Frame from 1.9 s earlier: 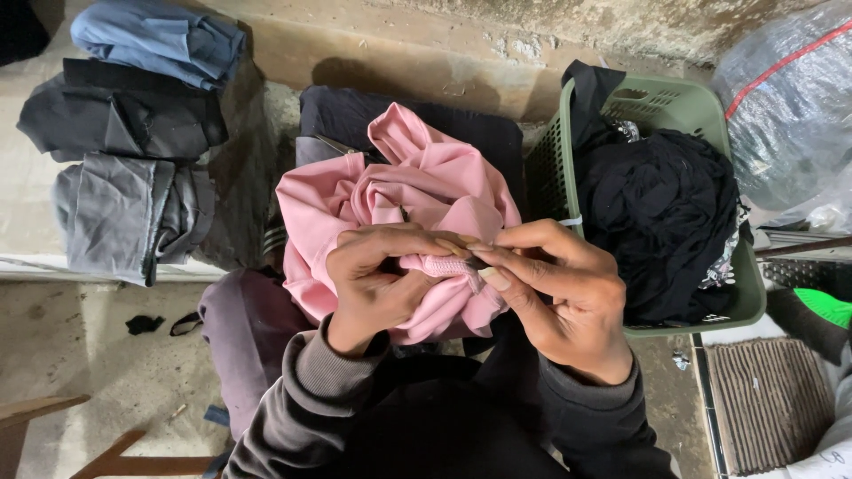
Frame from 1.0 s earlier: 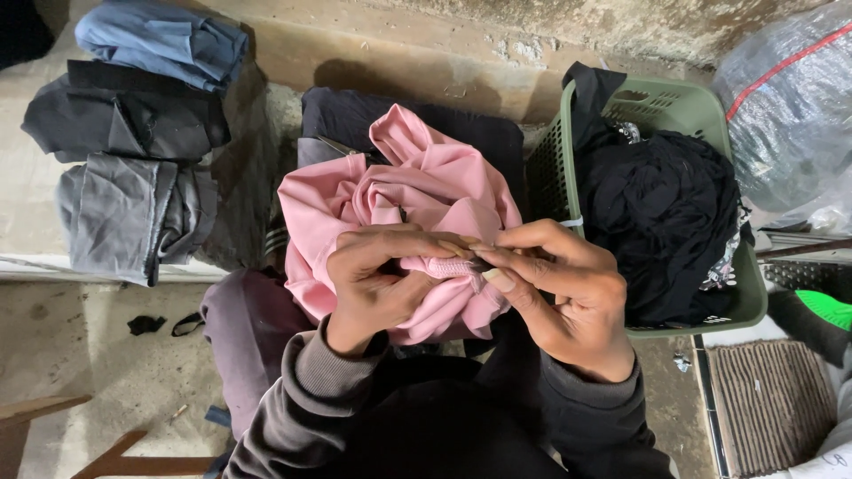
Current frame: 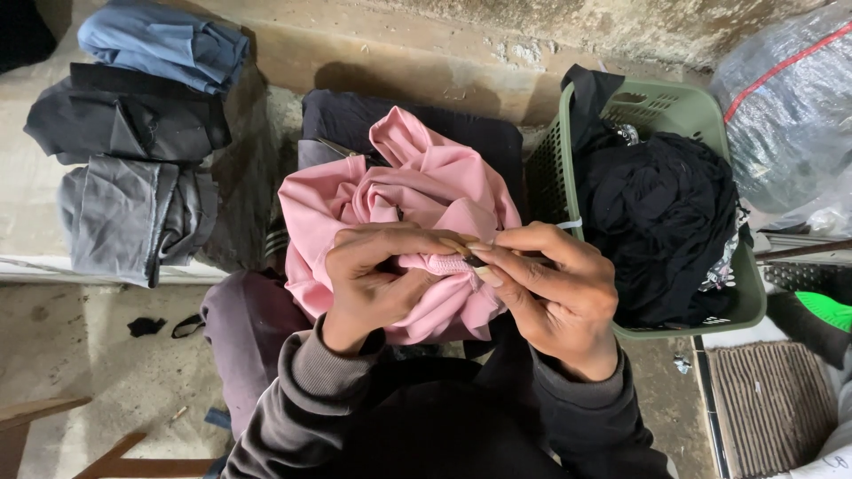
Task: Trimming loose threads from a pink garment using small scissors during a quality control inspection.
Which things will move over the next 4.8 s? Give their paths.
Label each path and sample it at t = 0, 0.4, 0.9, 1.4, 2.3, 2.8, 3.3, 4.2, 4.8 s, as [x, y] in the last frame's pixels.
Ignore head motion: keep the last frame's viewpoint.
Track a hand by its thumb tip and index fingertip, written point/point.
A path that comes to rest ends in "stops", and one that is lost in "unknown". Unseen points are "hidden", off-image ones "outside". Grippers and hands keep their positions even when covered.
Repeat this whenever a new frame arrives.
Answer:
pink garment: [397, 213] [396, 211] [397, 213] [397, 214] [410, 236] [416, 234] [416, 235] [417, 236] [411, 229]
small thread snips: [477, 261] [484, 249] [477, 261] [475, 261] [520, 250] [557, 242] [555, 220] [506, 233] [527, 240]
left hand: [460, 266]/[449, 244] [452, 253]/[442, 241] [462, 268]/[451, 245] [459, 264]/[450, 246] [391, 204]/[400, 184] [331, 144]/[345, 134] [344, 162]/[348, 142] [388, 170]/[404, 178] [326, 180]/[348, 169]
right hand: [492, 269]/[483, 245] [495, 254]/[490, 234] [493, 268]/[482, 244] [490, 268]/[483, 244] [456, 276]/[482, 198] [511, 243]/[519, 258] [524, 224]/[516, 235] [456, 245]/[472, 244] [463, 249]/[481, 201]

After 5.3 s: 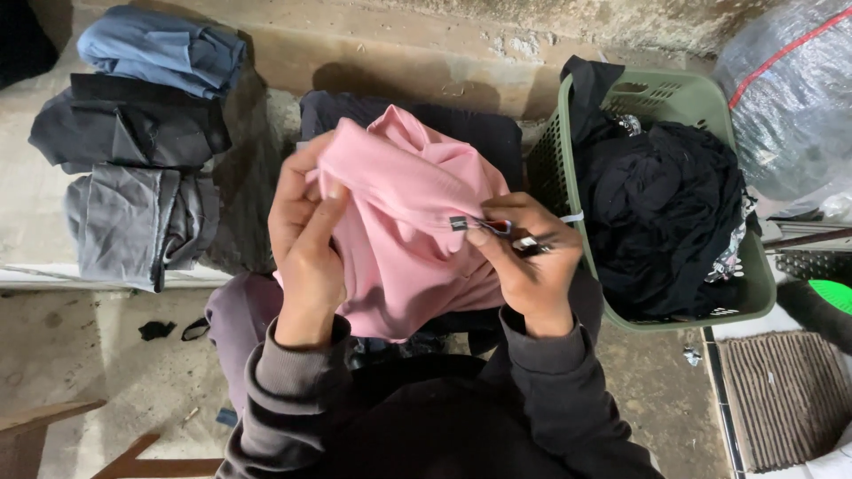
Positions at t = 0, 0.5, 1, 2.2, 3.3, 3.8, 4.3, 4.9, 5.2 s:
pink garment: [399, 224] [402, 196] [400, 230] [409, 255] [389, 229] [381, 235] [402, 249] [387, 242] [397, 235]
small thread snips: [535, 245] [551, 267] [506, 244] [561, 224] [479, 249] [546, 200] [505, 151] [490, 154] [492, 155]
left hand: [328, 183]/[325, 139] [451, 260]/[444, 215] [416, 238]/[431, 209] [300, 316]/[360, 241] [294, 228]/[326, 231] [342, 252]/[352, 248] [335, 324]/[351, 299] [333, 313]/[313, 254] [364, 282]/[342, 225]
right hand: [464, 226]/[482, 219] [483, 238]/[495, 232] [459, 253]/[449, 203] [496, 222]/[507, 218] [430, 262]/[438, 242] [505, 176]/[502, 183] [502, 158]/[490, 173] [490, 157]/[497, 144] [476, 168]/[474, 161]

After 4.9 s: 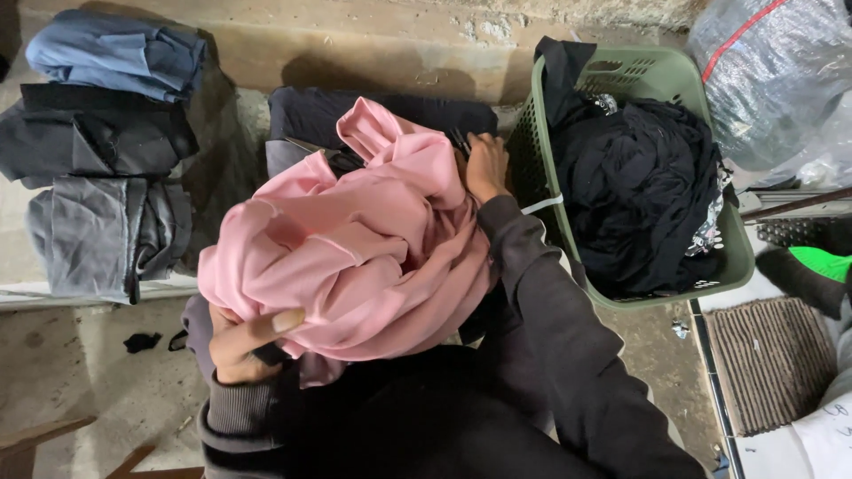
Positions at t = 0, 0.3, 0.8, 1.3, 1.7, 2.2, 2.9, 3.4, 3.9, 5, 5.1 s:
pink garment: [357, 239] [364, 232] [373, 231] [357, 237] [315, 245] [337, 225] [386, 218] [387, 217] [358, 235] [371, 253] [368, 254]
left hand: [305, 315]/[282, 256] [334, 282]/[306, 225] [382, 334]/[393, 317] [326, 365]/[278, 333] [246, 330]/[219, 291] [152, 278]/[161, 223] [262, 226]/[201, 285] [378, 190]/[375, 219] [273, 171]/[304, 180] [381, 208]/[370, 196] [368, 210]/[361, 207]
right hand: [464, 146]/[470, 132] [441, 159]/[438, 152] [384, 240]/[361, 214] [395, 225]/[381, 190] [401, 219]/[397, 176] [575, 111]/[555, 112] [538, 100]/[546, 20] [446, 108]/[466, 8] [414, 230]/[421, 225] [434, 199]/[436, 169] [443, 215]/[437, 179]

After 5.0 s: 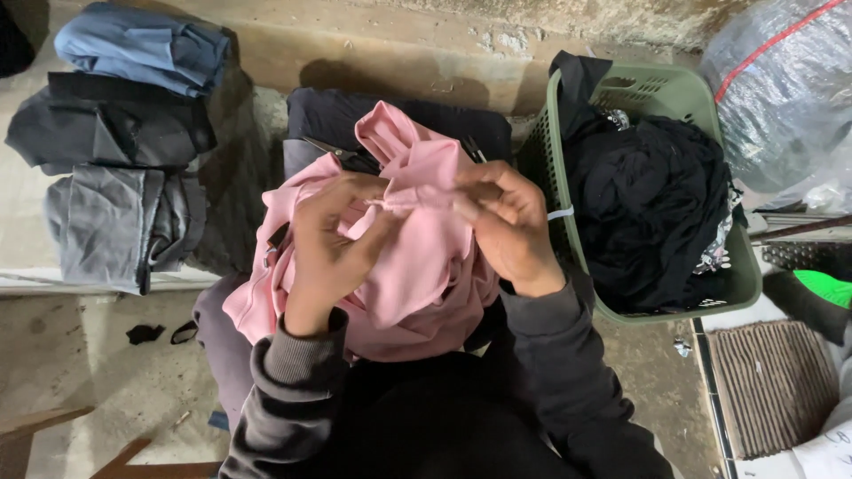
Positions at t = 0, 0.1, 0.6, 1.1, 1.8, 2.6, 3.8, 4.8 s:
pink garment: [393, 253] [392, 253] [396, 254] [393, 234] [397, 225] [391, 205] [394, 208] [394, 213]
small thread snips: [474, 150] [474, 150] [481, 160] [477, 159] [487, 150] [481, 127] [461, 145] [451, 154]
left hand: [406, 209]/[396, 196] [394, 210]/[388, 206] [376, 227]/[372, 234] [428, 230]/[400, 219] [432, 197]/[428, 158] [431, 151]/[429, 157] [438, 164]/[440, 151] [441, 177]/[446, 161]
right hand: [456, 203]/[459, 173] [465, 219]/[460, 183] [484, 160]/[493, 156] [475, 163]/[484, 157] [427, 185]/[438, 153] [432, 130]/[431, 134] [473, 160]/[456, 140] [463, 167]/[447, 160]

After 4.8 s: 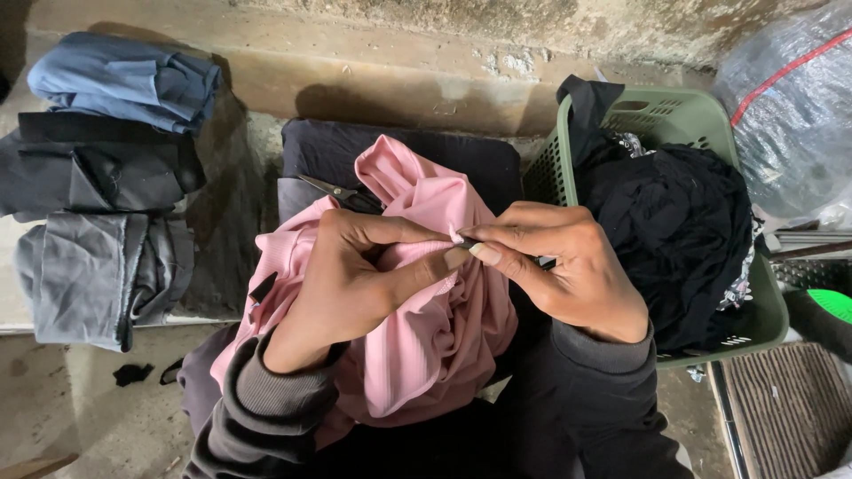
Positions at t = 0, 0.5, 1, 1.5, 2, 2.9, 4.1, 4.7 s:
pink garment: [403, 306] [406, 305] [408, 305] [407, 318] [408, 303] [398, 286] [414, 334] [394, 321]
small thread snips: [473, 245] [476, 243] [539, 249] [479, 259] [510, 233] [470, 243] [528, 266] [505, 216]
left hand: [458, 263]/[464, 243] [459, 261]/[465, 245] [467, 270]/[466, 241] [466, 278]/[470, 252] [456, 253]/[441, 225] [385, 182]/[389, 189] [443, 289]/[474, 261] [277, 257]/[270, 258]
right hand: [483, 250]/[463, 237] [481, 248]/[466, 246] [495, 248]/[476, 220] [487, 260]/[468, 236] [449, 271]/[455, 228] [418, 262]/[416, 238] [468, 282]/[472, 273] [474, 230]/[476, 217]

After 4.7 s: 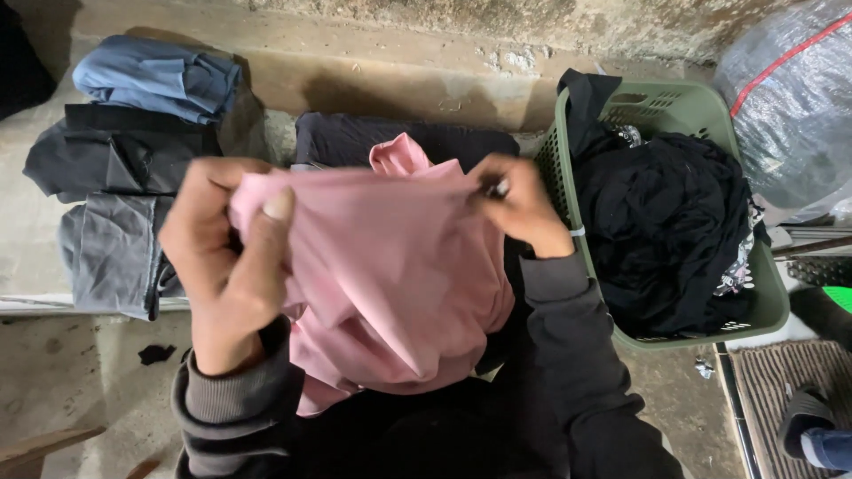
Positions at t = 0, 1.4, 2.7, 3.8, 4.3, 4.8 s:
pink garment: [386, 273] [367, 275] [353, 280] [381, 305] [382, 291] [380, 284]
small thread snips: [495, 189] [463, 290] [493, 263] [515, 233] [476, 298] [475, 247]
left hand: [278, 189]/[273, 194] [190, 214]/[209, 222] [155, 226]/[175, 244] [425, 227]/[432, 226] [364, 167]/[384, 195] [363, 174]/[391, 197]
right hand: [466, 203]/[468, 190] [439, 303]/[437, 286] [469, 283]/[465, 286] [460, 229]/[461, 209] [426, 290]/[437, 303] [433, 236]/[437, 226]

